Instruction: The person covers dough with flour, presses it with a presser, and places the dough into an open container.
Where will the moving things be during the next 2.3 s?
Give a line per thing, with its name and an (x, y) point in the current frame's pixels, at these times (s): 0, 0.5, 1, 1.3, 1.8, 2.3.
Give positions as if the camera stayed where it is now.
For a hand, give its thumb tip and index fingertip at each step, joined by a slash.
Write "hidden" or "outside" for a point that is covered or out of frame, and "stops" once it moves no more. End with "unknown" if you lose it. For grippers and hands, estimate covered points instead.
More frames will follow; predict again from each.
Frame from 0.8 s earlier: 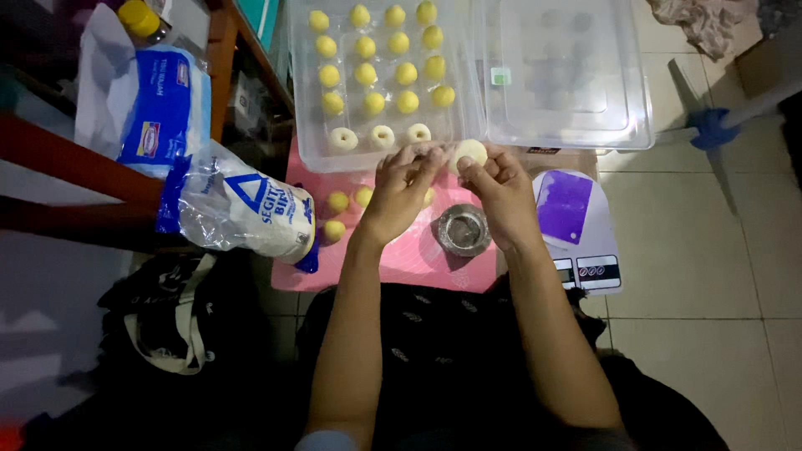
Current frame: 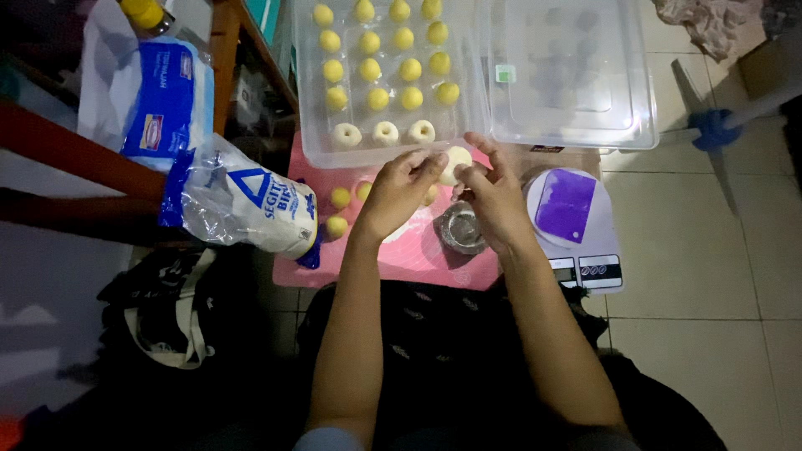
pale dough ring: (455, 164) (465, 166) (462, 148) (459, 143) (444, 143) (447, 157)
left hand: (447, 154)/(446, 170) (441, 150)/(437, 147) (457, 164)/(444, 161) (462, 169)/(443, 147) (454, 157)/(428, 144) (417, 139)/(423, 140)
right hand: (457, 173)/(469, 140) (466, 174)/(480, 138) (470, 155)/(485, 136) (469, 151)/(487, 130) (460, 167)/(495, 122) (490, 143)/(480, 115)

